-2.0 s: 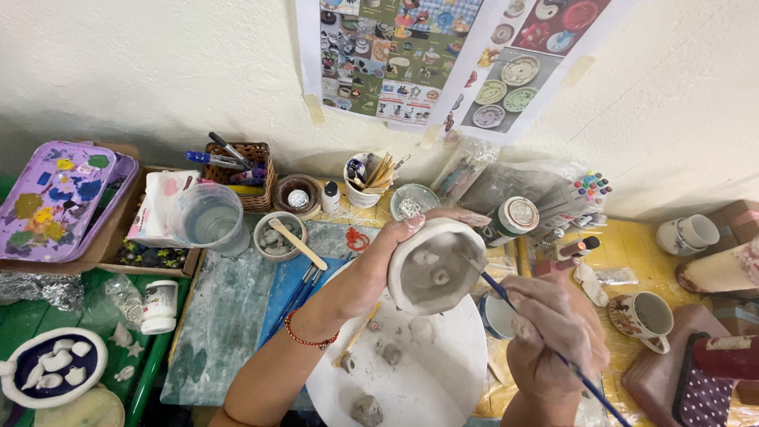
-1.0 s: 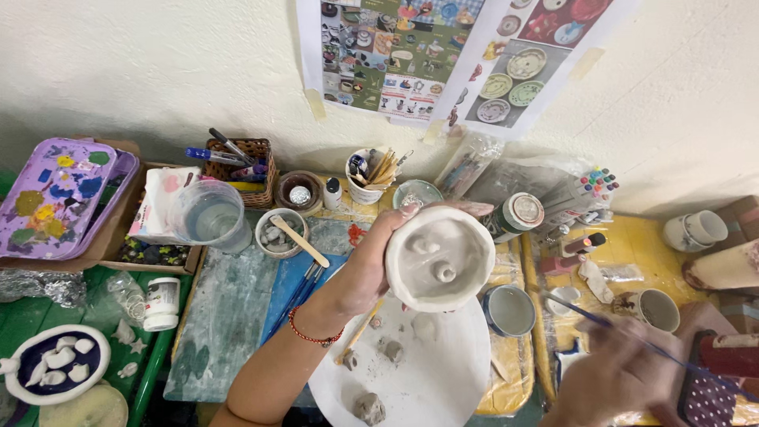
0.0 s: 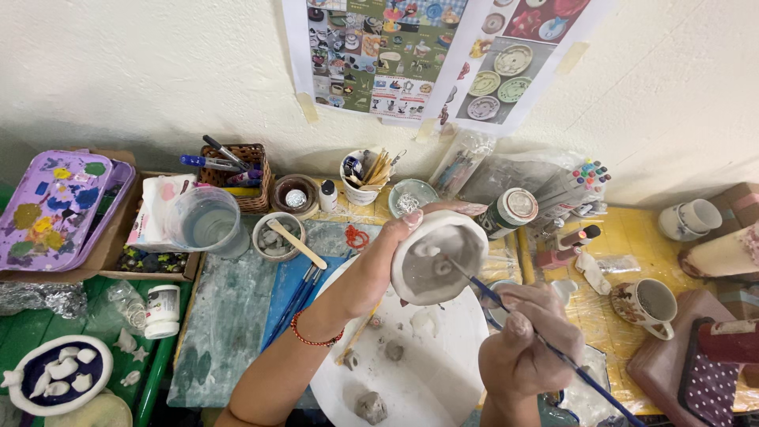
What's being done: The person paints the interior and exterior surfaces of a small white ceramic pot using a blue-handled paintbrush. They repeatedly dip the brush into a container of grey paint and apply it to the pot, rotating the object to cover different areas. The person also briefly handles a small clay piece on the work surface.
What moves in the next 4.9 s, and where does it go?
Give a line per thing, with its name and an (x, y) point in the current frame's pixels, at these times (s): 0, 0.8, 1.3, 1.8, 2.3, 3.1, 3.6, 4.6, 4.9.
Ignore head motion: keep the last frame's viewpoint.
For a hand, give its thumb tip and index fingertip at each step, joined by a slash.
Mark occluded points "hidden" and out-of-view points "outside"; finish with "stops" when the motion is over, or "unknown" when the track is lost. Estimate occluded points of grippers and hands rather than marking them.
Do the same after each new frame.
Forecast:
small white clay pot: (439, 257) (443, 258) (443, 259) (434, 248) (436, 257) (448, 272) (447, 271) (448, 271) (449, 278)
blue-handled paintbrush: (547, 344) (571, 356) (587, 344) (599, 360) (593, 330) (550, 353) (614, 372) (582, 342) (604, 328)
left hand: (416, 212)/(468, 213) (421, 219)/(476, 214) (424, 215)/(478, 218) (390, 203)/(454, 205) (391, 208)/(452, 223) (419, 216)/(473, 258) (419, 218)/(460, 262) (420, 216)/(466, 259) (422, 220)/(472, 248)
right hand: (522, 320)/(531, 307) (539, 332)/(549, 318) (543, 310)/(553, 296) (609, 361)/(605, 346) (573, 308)/(568, 310) (532, 317)/(541, 304) (574, 348)/(572, 326) (542, 314)/(546, 301) (581, 315)/(574, 296)

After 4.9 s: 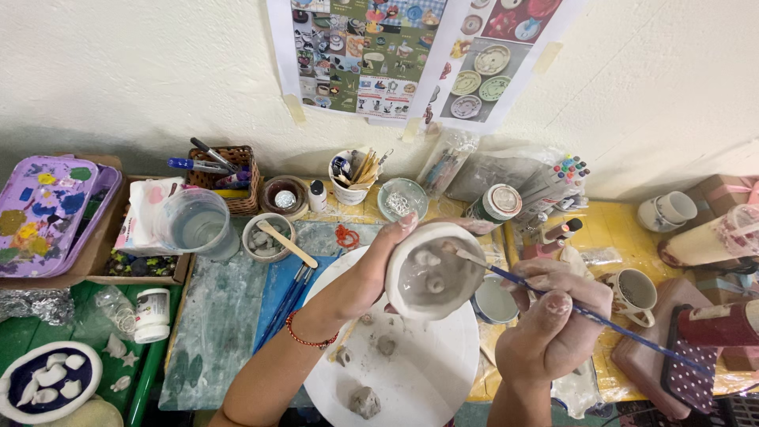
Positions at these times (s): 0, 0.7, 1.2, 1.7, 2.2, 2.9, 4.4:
small white clay pot: (435, 272) (440, 279) (438, 275) (438, 280) (442, 285) (443, 280) (455, 279)
blue-handled paintbrush: (584, 313) (565, 338) (541, 304) (634, 366) (595, 344) (526, 351) (538, 351)
left hand: (406, 216)/(457, 242) (420, 228)/(473, 236) (408, 236)/(465, 234) (414, 239)/(474, 234) (426, 243)/(480, 244) (418, 228)/(481, 235) (416, 232)/(481, 239)
right hand: (561, 301)/(555, 283) (531, 320)/(532, 305) (524, 305)/(528, 303) (624, 361)/(620, 348) (552, 323)/(557, 304) (522, 329)/(517, 328) (511, 306)/(519, 308)

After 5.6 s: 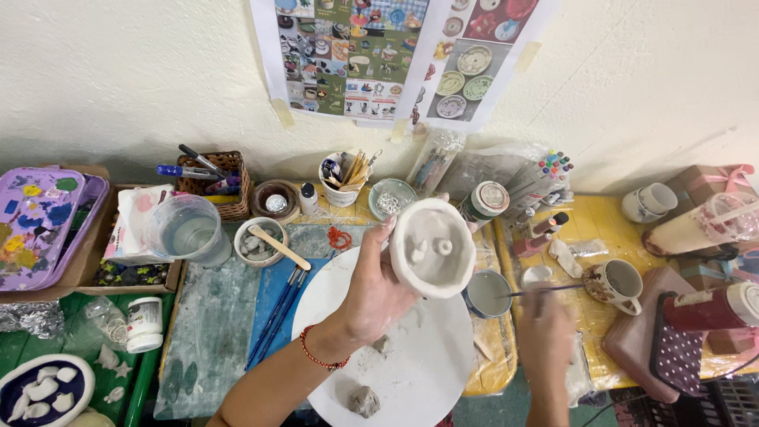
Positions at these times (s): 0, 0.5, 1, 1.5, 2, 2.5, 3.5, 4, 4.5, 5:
small white clay pot: (432, 248) (435, 269) (436, 268) (444, 277) (444, 278) (435, 254) stops
blue-handled paintbrush: (540, 291) (634, 345) (513, 327) (526, 318) (554, 327) (624, 335) (535, 329) (538, 306) (544, 310) (595, 344)
left hand: (388, 217)/(445, 205) (395, 223)/(453, 218) (395, 221)/(454, 231) (407, 229)/(462, 242) (408, 228)/(470, 247) (394, 216)/(447, 212) (391, 245)/(437, 233) (398, 245)/(432, 213) (407, 245)/(434, 213) (421, 253)/(442, 204)
right hand: (529, 294)/(535, 301) (605, 327)/(608, 312) (475, 283)/(491, 286) (491, 283)/(502, 283) (499, 284)/(511, 286) (602, 307)/(595, 307) (491, 267)/(501, 274) (493, 254)/(500, 263) (493, 254)/(506, 262) (545, 303)/(544, 305)

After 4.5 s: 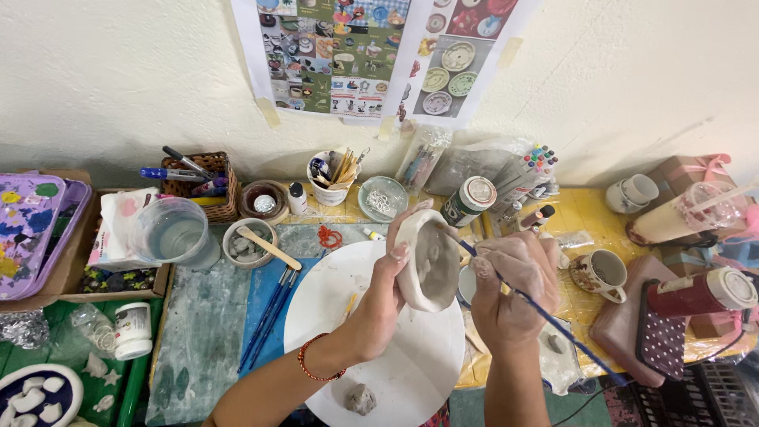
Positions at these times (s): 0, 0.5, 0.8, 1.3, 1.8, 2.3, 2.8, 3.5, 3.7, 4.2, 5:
small white clay pot: (427, 261) (427, 257) (415, 261) (422, 268) (415, 275) stops
blue-handled paintbrush: (533, 304) (583, 336) (532, 283) (538, 355) (522, 349) (511, 363) (514, 349) (519, 360) (521, 344) (528, 341) (479, 364)
left hand: (398, 244)/(424, 212) (411, 251)/(431, 203) (397, 268)/(431, 208) (415, 287)/(440, 222) (409, 294)/(432, 234) (407, 294)/(435, 233) (406, 291)/(430, 235) (394, 291)/(431, 233) (392, 298)/(430, 238) (402, 296)/(432, 239) (411, 293)/(434, 234)
right hand: (482, 251)/(495, 257) (534, 297)/(533, 299) (515, 283)/(517, 291) (518, 337)/(523, 326) (481, 301)/(485, 307) (462, 315)/(463, 319) (477, 301)/(477, 305) (474, 321)/(479, 320) (476, 320)/(477, 314) (481, 306)/(482, 301) (447, 316)/(462, 315)

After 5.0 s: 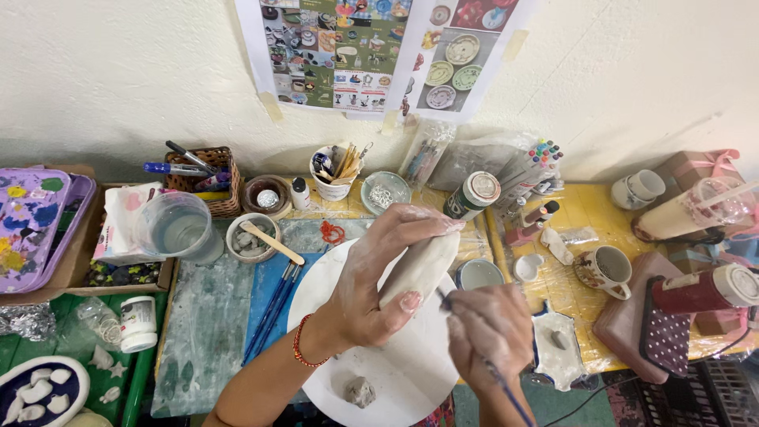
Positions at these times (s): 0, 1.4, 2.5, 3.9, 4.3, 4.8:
small white clay pot: (420, 270) (406, 271) (407, 273) (401, 281) (398, 315) (390, 314)
blue-handled paintbrush: (486, 362) (531, 351) (489, 358) (552, 349) (502, 384) (490, 368)
left hand: (419, 291)/(442, 229) (383, 293)/(423, 226) (385, 288)/(429, 228) (357, 294)/(429, 244) (360, 355)/(426, 279) (345, 370)/(413, 297)
right hand: (454, 312)/(469, 312) (513, 325)/(506, 321) (488, 336)/(469, 337) (552, 345)/(555, 337) (481, 369)/(470, 353) (476, 352)/(485, 334)

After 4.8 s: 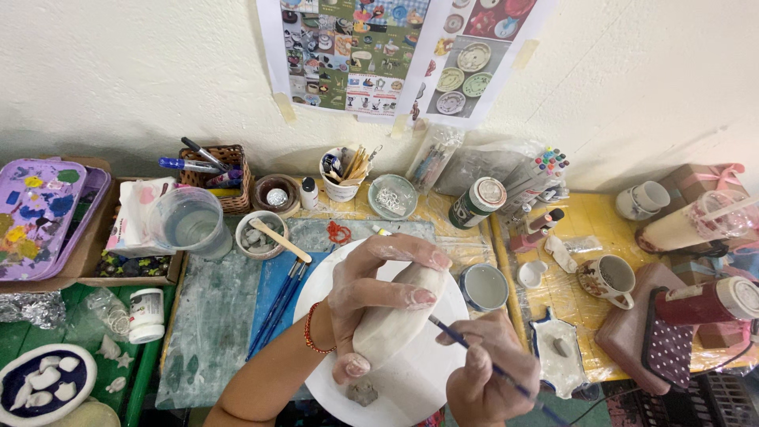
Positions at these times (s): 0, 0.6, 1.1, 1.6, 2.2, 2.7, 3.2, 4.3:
small white clay pot: (400, 312) (386, 307) (375, 312) (420, 244) (440, 278) stops
blue-handled paintbrush: (496, 369) (474, 371) (489, 359) (519, 296) (511, 354) (486, 335) (520, 322) (554, 357)
left hand: (355, 366)/(422, 296) (346, 342)/(402, 284) (398, 320)/(389, 307) (365, 203)/(430, 196) (406, 226)/(457, 251) (406, 226)/(459, 249) (414, 227)/(472, 254) (413, 233)/(474, 239)
right hand: (483, 353)/(491, 336) (475, 356)/(444, 359) (469, 336)/(459, 339) (500, 288)/(506, 298) (476, 324)/(498, 337) (447, 294)/(473, 303) (468, 282)/(492, 290) (497, 316)/(519, 319)

